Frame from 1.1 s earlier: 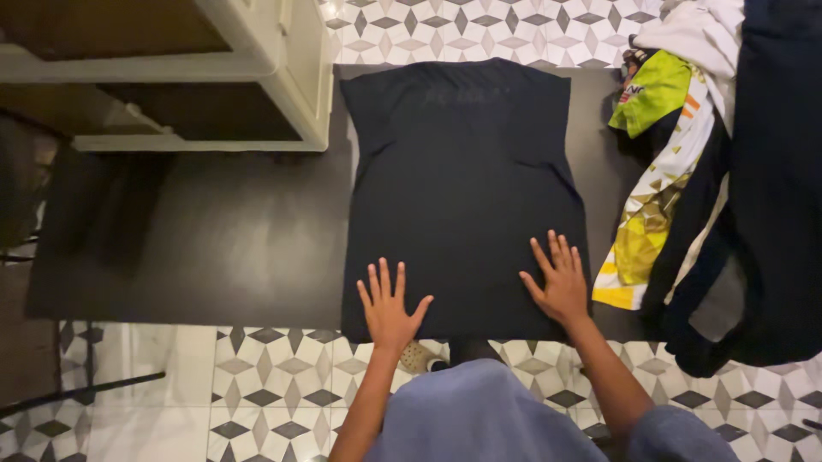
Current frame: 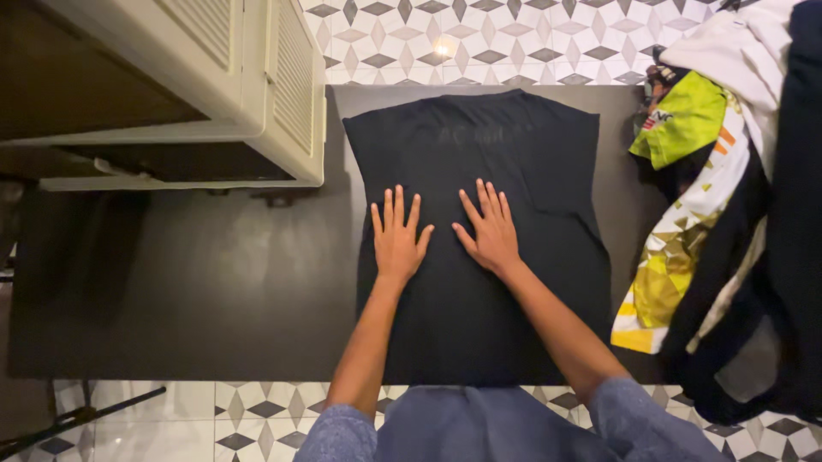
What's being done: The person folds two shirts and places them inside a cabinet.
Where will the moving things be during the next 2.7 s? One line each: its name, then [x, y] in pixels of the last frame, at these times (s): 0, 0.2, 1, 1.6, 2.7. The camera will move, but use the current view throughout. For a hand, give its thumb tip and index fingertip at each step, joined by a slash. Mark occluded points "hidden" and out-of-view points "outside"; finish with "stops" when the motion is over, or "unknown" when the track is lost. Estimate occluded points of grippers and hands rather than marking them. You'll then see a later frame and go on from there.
black sleeveless shirt: [478, 241] [478, 241] [488, 237] stops
left hand: [430, 227]/[415, 195] [414, 199]/[399, 168] [337, 180]/[343, 176] [429, 181]/[427, 166] [430, 206]/[432, 187]
right hand: [454, 226]/[462, 190] [446, 197]/[453, 161] [433, 174]/[442, 148] [404, 154]/[417, 137] [411, 145]/[414, 117]

